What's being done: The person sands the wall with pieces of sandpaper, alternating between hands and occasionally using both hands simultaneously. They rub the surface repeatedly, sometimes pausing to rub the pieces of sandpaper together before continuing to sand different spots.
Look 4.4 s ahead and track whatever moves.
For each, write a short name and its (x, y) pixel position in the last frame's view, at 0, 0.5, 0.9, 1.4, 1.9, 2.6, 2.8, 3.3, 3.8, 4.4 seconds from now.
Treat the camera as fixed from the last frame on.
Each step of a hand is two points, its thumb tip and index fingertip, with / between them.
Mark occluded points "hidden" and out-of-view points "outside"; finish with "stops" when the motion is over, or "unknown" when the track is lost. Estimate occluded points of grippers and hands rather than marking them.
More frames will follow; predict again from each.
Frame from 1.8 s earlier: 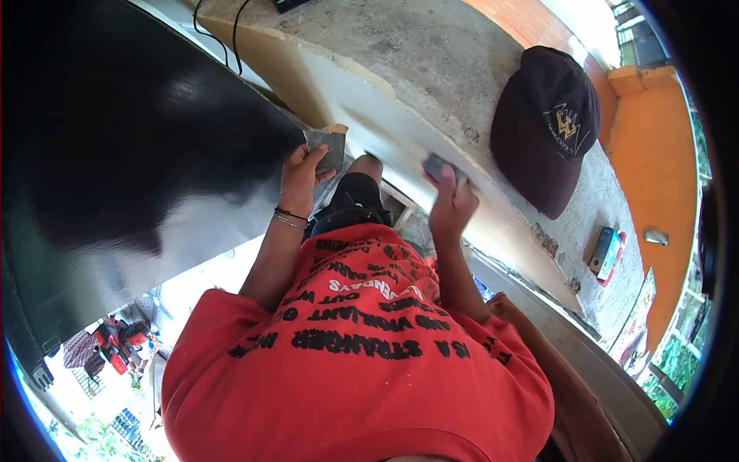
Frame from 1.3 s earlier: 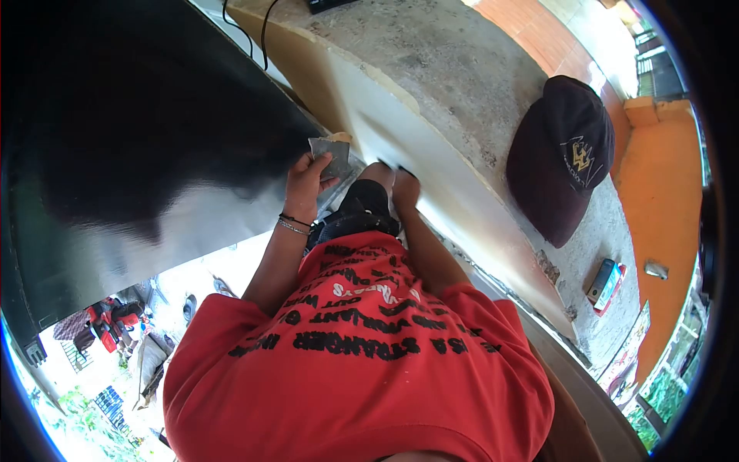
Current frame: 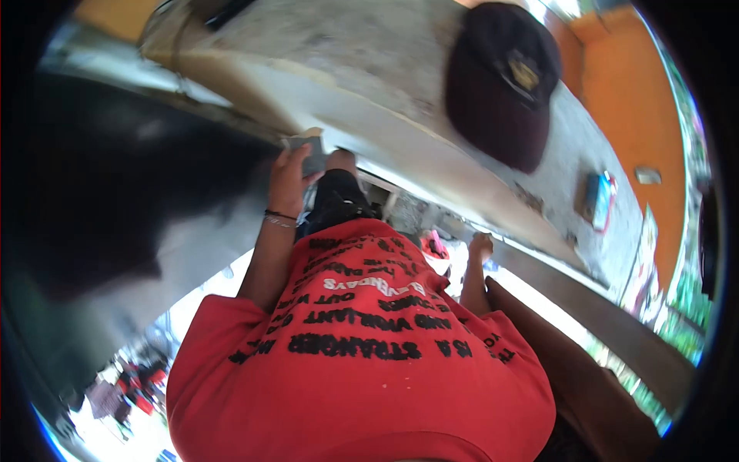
gray sandpaper piece with tan edge: (305, 152) (352, 156) (360, 158) (363, 158) (347, 168) (319, 189) (324, 187) (308, 191) (284, 179) (270, 174)
plain gray sandpaper piece: (482, 234) (501, 233) (507, 235) (509, 245) (514, 239) (510, 235) (506, 234) (506, 234) (512, 235) (507, 229)
left hand: (303, 148)/(309, 145) (357, 154)/(362, 149) (366, 157)/(368, 149) (369, 155)/(371, 148) (354, 166)/(356, 158) (324, 187)/(324, 179) (330, 186)/(330, 177) (312, 188)/(314, 180) (287, 175)/(291, 167) (272, 171)/(280, 163)
right hand: (478, 230)/(473, 232) (496, 233)/(496, 228) (506, 232)/(504, 229) (507, 245)/(505, 242) (514, 236)/(508, 231) (515, 233)/(509, 232) (502, 231)/(504, 229) (502, 231)/(502, 229) (507, 231)/(510, 227) (503, 226)/(500, 222)

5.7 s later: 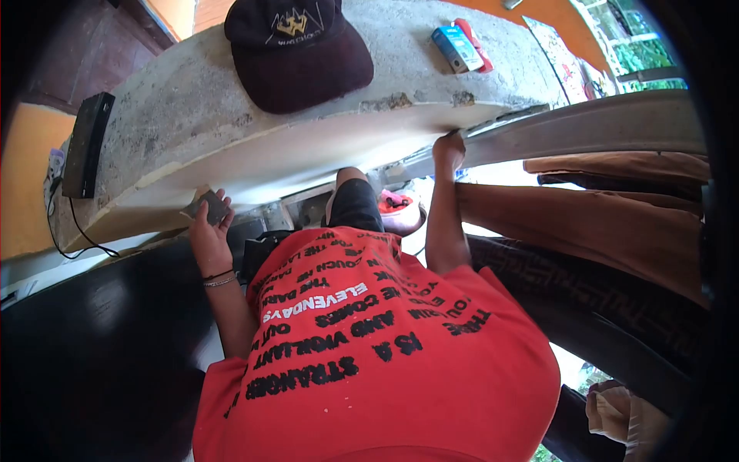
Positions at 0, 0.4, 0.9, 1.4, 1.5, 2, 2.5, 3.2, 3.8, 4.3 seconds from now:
gray sandpaper piece with tan edge: (207, 207) (211, 216) (205, 222) (194, 221) (197, 219) (200, 227) (206, 229) (204, 247) (202, 272) (201, 259)
plain gray sandpaper piece: (451, 134) (456, 130) (462, 128) (475, 123) (472, 122) (479, 114) (453, 116) (340, 127) (159, 236) (155, 192)
left hand: (204, 201)/(207, 192) (206, 212)/(211, 201) (202, 218)/(206, 208) (192, 218)/(197, 207) (193, 217)/(198, 206) (196, 225)/(202, 214) (203, 227)/(209, 215) (201, 245)/(206, 233) (195, 267)/(201, 256) (199, 257)/(203, 245)
right hand: (447, 135)/(445, 137) (450, 130)/(450, 133) (458, 125)/(457, 128) (467, 124)/(468, 129) (467, 121)/(467, 128) (480, 114)/(479, 119) (439, 115)/(471, 110) (318, 140)/(318, 139) (168, 242)/(168, 253) (170, 182)/(154, 193)

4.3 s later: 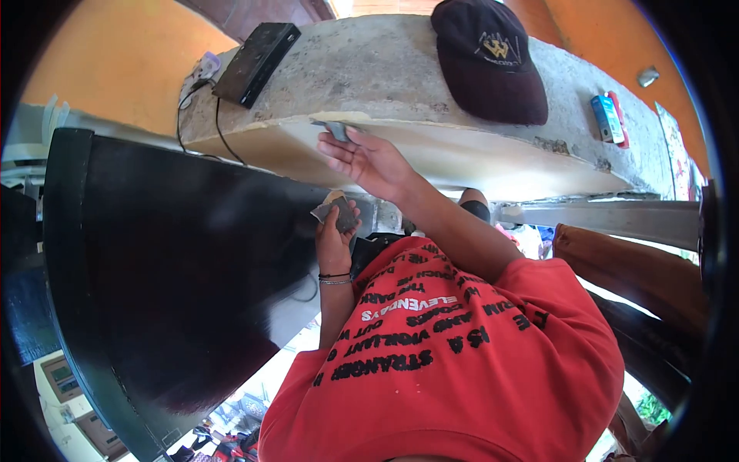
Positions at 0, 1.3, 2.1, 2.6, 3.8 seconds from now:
gray sandpaper piece with tan edge: (335, 211) (357, 199) (333, 220) (362, 187) (334, 215)
plain gray sandpaper piece: (333, 129) (551, 168) (302, 131) (526, 155) (359, 147)
left hand: (335, 208)/(340, 200) (356, 195)/(363, 190) (333, 217)/(338, 209) (363, 181)/(370, 177) (334, 211)/(341, 203)
right hand: (354, 127)/(330, 131) (548, 161)/(543, 161) (308, 127)/(298, 134) (546, 156)/(527, 148) (352, 153)/(361, 159)

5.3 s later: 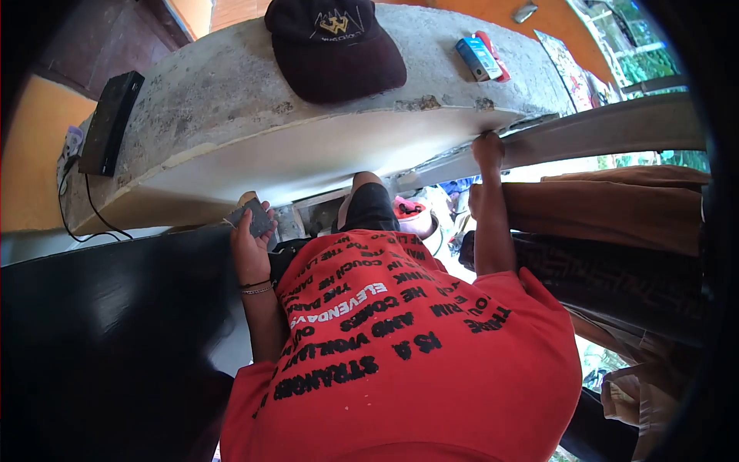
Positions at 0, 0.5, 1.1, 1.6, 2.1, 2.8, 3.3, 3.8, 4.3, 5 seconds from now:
gray sandpaper piece with tan edge: (249, 216) (236, 223) (216, 264) (221, 250) (251, 206) (251, 212) (233, 228) (227, 254) (233, 238) (264, 195)
plain gray sandpaper piece: (486, 135) (435, 132) (211, 182) (236, 179) (457, 158) (482, 138) (416, 144) (239, 171) (262, 163) (484, 147)
left hand: (247, 211)/(253, 201) (233, 221)/(240, 210) (215, 262)/(219, 249) (218, 248)/(222, 236) (250, 204)/(255, 194) (248, 210)/(254, 201) (230, 224)/(237, 214) (227, 249)/(230, 238) (231, 237)/(234, 228) (258, 192)/(267, 184)
right hand: (479, 139)/(480, 142) (426, 137)/(430, 144) (211, 197)/(213, 196) (241, 182)/(247, 182) (456, 160)/(454, 163) (475, 137)/(478, 145) (417, 139)/(417, 143) (233, 180)/(240, 181) (263, 166)/(269, 169) (478, 146)/(479, 151)

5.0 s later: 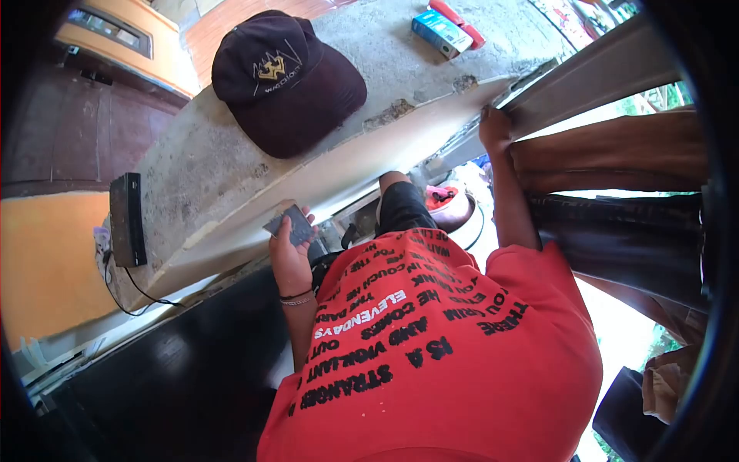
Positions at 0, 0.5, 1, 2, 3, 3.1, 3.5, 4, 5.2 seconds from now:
gray sandpaper piece with tan edge: (290, 224) (280, 263) (274, 316) (288, 225) (279, 316) (278, 318) (276, 272) (293, 217) (272, 283)
plain gray sandpaper piece: (486, 111) (423, 134) (234, 243) (475, 111) (224, 252) (223, 253) (335, 177) (484, 104) (287, 198)
left hand: (283, 223)/(291, 213) (274, 261)/(281, 249) (269, 315)/(270, 301) (285, 222)/(289, 211) (274, 315)/(274, 302) (274, 318)/(273, 305) (271, 270)/(273, 259) (288, 211)/(292, 202) (269, 282)/(270, 270)
right hand: (480, 112)/(483, 116) (420, 139)/(425, 141) (234, 245)/(241, 244) (472, 105)/(473, 109) (223, 247)/(228, 250) (222, 246)/(225, 252) (342, 171)/(339, 176) (481, 102)/(484, 107) (292, 194)/(290, 196)

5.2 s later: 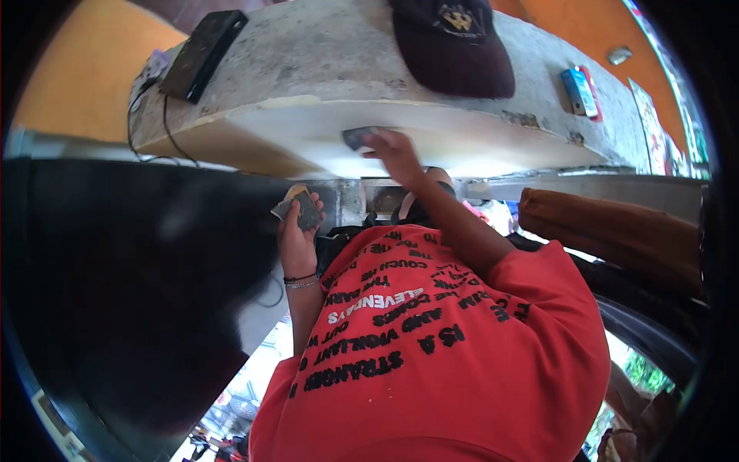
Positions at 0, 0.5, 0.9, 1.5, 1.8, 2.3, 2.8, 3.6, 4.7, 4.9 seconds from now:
gray sandpaper piece with tan edge: (297, 207) (356, 151) (327, 176) (285, 239) (297, 207) (366, 152) (323, 188) (289, 239) (328, 173) (309, 199)
plain gray sandpaper piece: (360, 137) (567, 170) (491, 155) (247, 144) (350, 135) (564, 167) (517, 152) (266, 136) (542, 153) (452, 134)
left hand: (296, 204)/(301, 194) (357, 143)/(364, 138) (327, 170)/(335, 164) (282, 236)/(286, 224) (296, 204)/(301, 194) (365, 144)/(372, 138) (321, 182)/(330, 175) (287, 234)/(290, 223) (327, 168)/(335, 160) (308, 194)/(317, 185)
right hand: (369, 136)/(362, 137) (565, 166)/(567, 169) (497, 148)/(491, 150) (250, 141)/(257, 145) (360, 135)/(353, 138) (571, 164)/(566, 165) (523, 144)/(518, 145) (269, 132)/(275, 136) (553, 151)/(555, 152) (459, 136)/(462, 130)

